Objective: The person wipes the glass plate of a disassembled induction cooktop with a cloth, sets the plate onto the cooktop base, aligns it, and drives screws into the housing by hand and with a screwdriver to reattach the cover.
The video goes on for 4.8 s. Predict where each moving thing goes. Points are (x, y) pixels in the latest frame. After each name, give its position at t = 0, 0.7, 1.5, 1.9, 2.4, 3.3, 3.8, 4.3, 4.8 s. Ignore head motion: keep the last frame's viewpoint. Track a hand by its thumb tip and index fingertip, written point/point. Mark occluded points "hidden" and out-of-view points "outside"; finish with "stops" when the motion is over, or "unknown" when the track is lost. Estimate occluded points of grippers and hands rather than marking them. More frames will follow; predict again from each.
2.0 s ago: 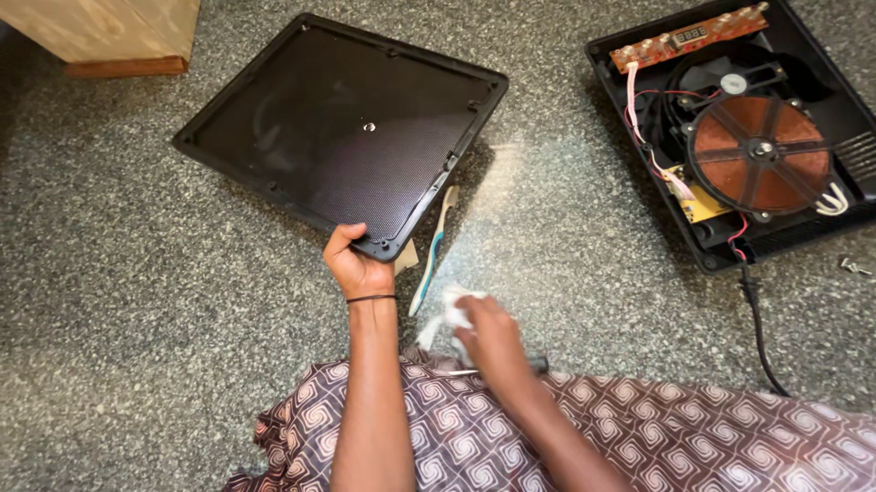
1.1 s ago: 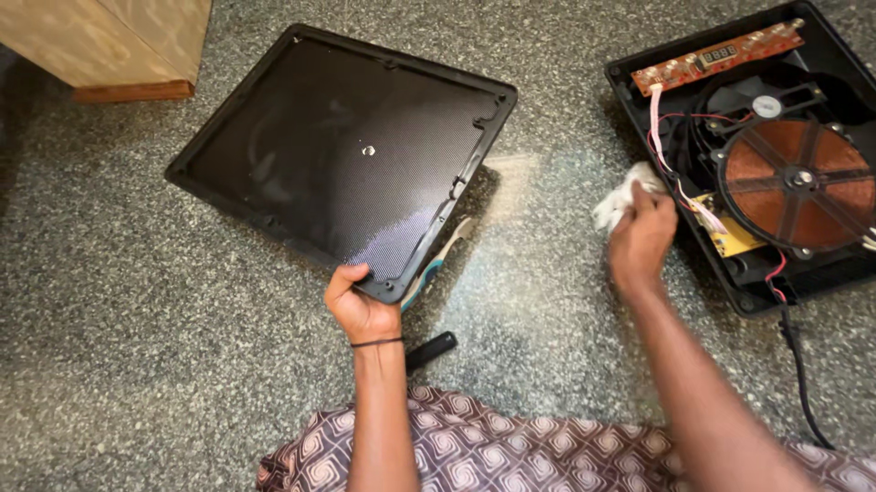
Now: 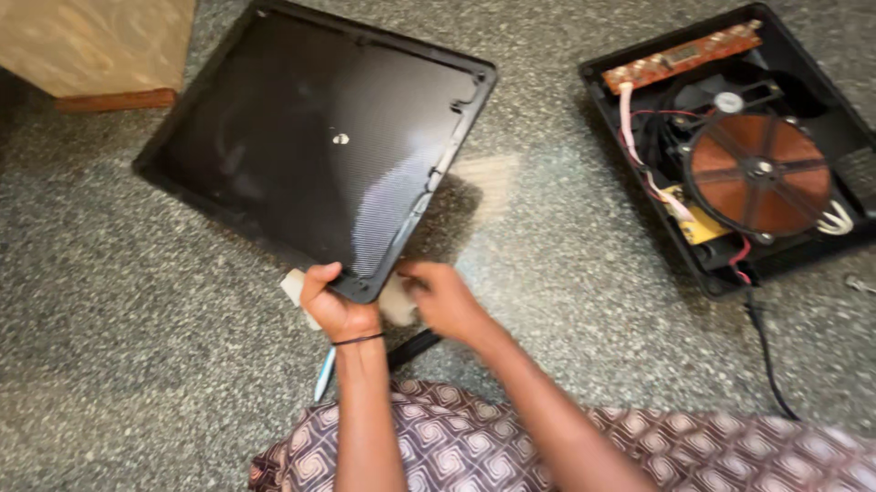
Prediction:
black glass cooktop plate: (320, 145) (474, 202) (575, 219) (667, 107) (615, 169) (575, 270) (572, 276) (567, 271) (590, 267)
crumpled white cloth: (397, 301) (387, 287) (375, 271) stops
left hand: (332, 267)/(320, 228) (395, 308)/(400, 290) (578, 301)/(543, 216) outside (689, 190)/(605, 196) (489, 349)/(487, 315) (484, 357)/(471, 337) (469, 344)/(467, 340) (652, 286)/(620, 274)
right hand: (410, 283)/(402, 269) (665, 206)/(639, 202) (665, 245)/(651, 249) (674, 202)/(622, 236) (671, 252)/(651, 258) (695, 275)/(699, 260) (682, 285)/(698, 273) (681, 287)/(684, 288) (759, 269)/(766, 264)

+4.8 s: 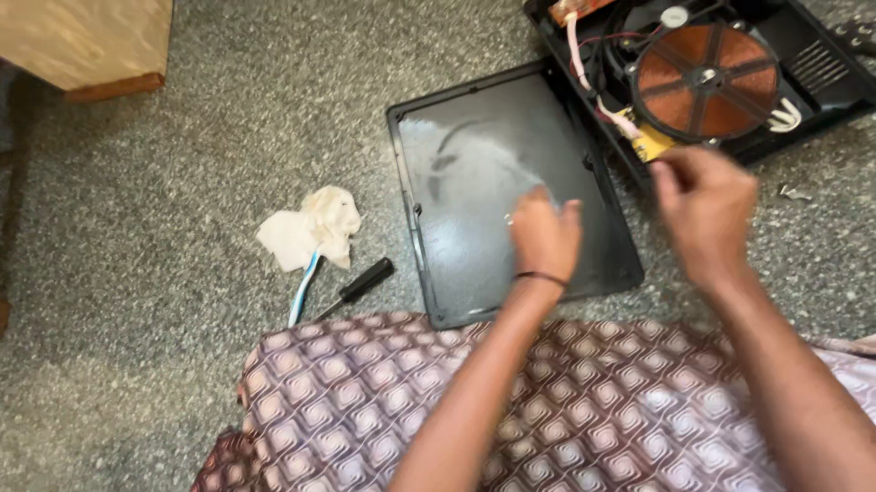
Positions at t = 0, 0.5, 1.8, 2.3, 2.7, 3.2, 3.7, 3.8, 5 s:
black induction cooktop base: (705, 75) (694, 72) (795, 17) (770, 13) (760, 16) (736, 9) (703, 9) (678, 7) (496, 82)
left hand: (572, 208)/(545, 201) (648, 189)/(634, 185) (747, 124)/(727, 79) (753, 200)/(718, 154) (728, 180)/(694, 141) (715, 182)/(697, 158) (697, 189)/(701, 169) (691, 187)/(693, 176) (613, 107)/(593, 91)
right hand: (660, 180)/(666, 175) (711, 171)/(728, 168) (851, 133)/(851, 123) (769, 146)/(815, 123) (773, 147)/(818, 124) (742, 142)/(798, 98) (706, 136)/(776, 54) (684, 138)/(764, 36) (537, 139)/(485, 66)

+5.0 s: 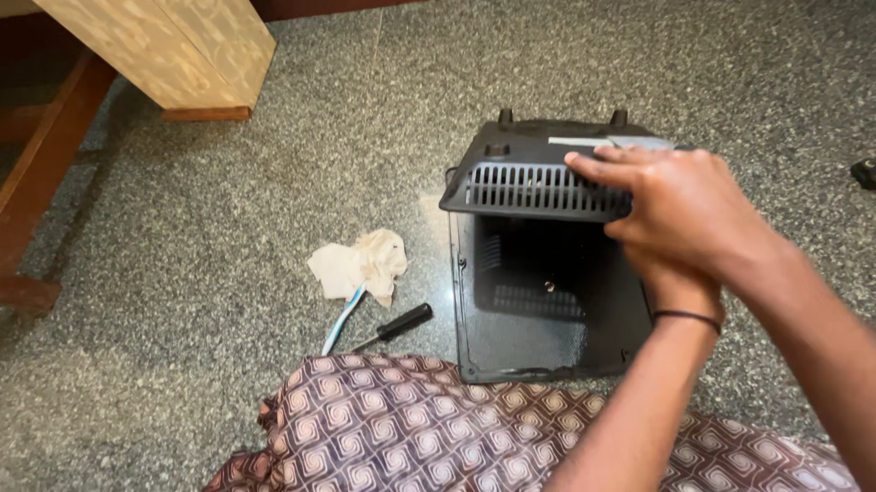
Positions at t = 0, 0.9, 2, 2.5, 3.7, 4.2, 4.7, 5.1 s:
black induction cooktop base: (561, 171) (574, 200) (560, 226) (564, 221) (552, 245) (552, 256) stops
left hand: (669, 210)/(650, 192) (658, 253)/(670, 254) (433, 282)/(432, 278) (447, 312)/(458, 286) (462, 363)/(463, 344) (461, 369)/(460, 349) (460, 368)/(456, 352) (458, 369)/(452, 353)
right hand: (607, 233)/(570, 165) (712, 232)/(694, 250) (653, 297)/(644, 297) (686, 308)/(664, 272) (685, 316)/(665, 284) (681, 326)/(662, 294) (683, 333)/(665, 302) (683, 337)/(667, 309)

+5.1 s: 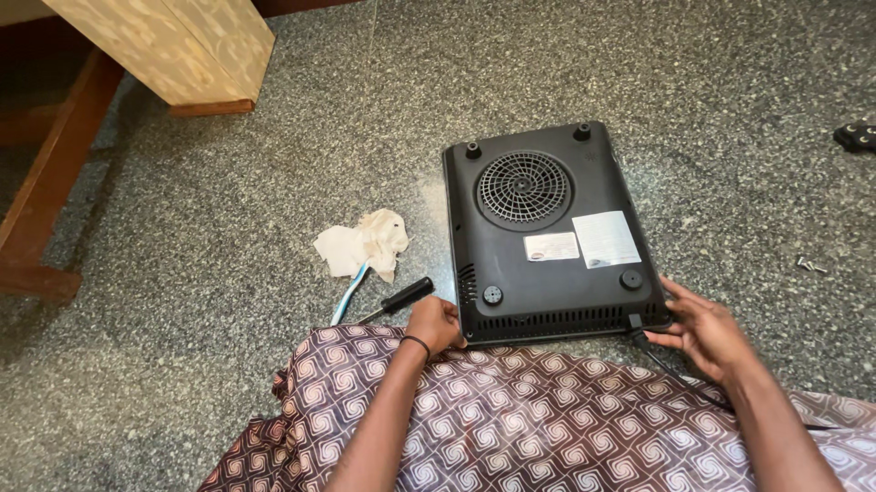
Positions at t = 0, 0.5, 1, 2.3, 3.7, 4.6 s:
left hand: (461, 343)/(455, 329) (458, 340)/(451, 326) (455, 337)/(453, 325) (470, 167)/(457, 146) (479, 168)/(464, 157) (475, 210)/(449, 193)
right hand: (675, 302)/(661, 277) (669, 307)/(658, 287) (666, 302)/(656, 281) (581, 151)/(600, 125) (589, 150)/(612, 125) (630, 229)/(636, 214)

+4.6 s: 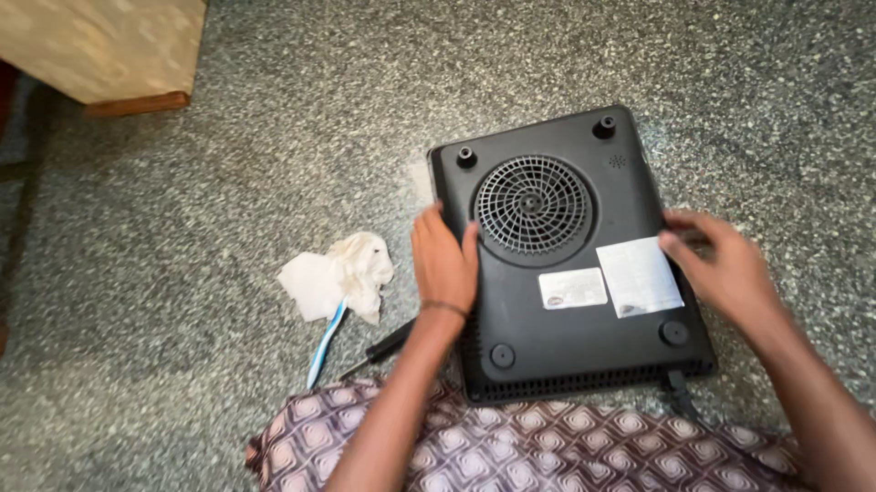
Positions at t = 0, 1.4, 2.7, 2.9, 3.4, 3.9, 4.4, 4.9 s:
black induction cooktop base: (564, 257) (571, 219) (569, 226) stops
small metal screws: outside outside outside outside outside outside outside (870, 285)
left hand: (472, 226)/(439, 207) (461, 335)/(459, 314) (488, 331)/(443, 297) (515, 324)/(511, 315) (697, 306)/(694, 292) (760, 261)/(782, 243) (816, 282)/(837, 250) (788, 294)/(815, 261)
right hand: (664, 242)/(670, 220) (711, 336)/(713, 307) (699, 330)/(700, 311) (728, 319)/(724, 310) (819, 289)/(809, 275) outside (858, 293)/(860, 262) (861, 291)/(855, 281)

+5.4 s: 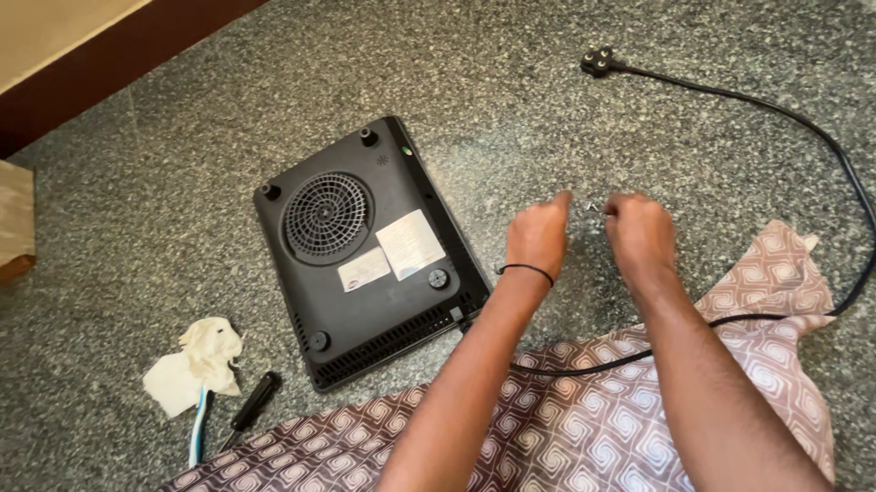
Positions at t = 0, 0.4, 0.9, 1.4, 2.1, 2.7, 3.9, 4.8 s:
black-handled screwdriver: (249, 410) (249, 410) (249, 410) (249, 410) (249, 410) (249, 410) (281, 349) (533, 292)
small metal screws: (602, 209) (513, 258) (484, 291) (492, 296) (498, 292) (495, 294) hidden (486, 294)
left hand: (552, 217)/(562, 200) (455, 241)/(436, 252) (424, 318)/(422, 296) (424, 317)/(424, 297) (423, 317)/(425, 297) (423, 317)/(426, 296) (291, 360)/(301, 333) (452, 305)/(470, 271)
right hand: (612, 216)/(608, 210) (522, 262)/(515, 251) (492, 293)/(491, 275) (502, 298)/(499, 281) (503, 284)/(506, 273) (501, 292)/(505, 286) (459, 301)/(456, 281) (556, 281)/(529, 269)

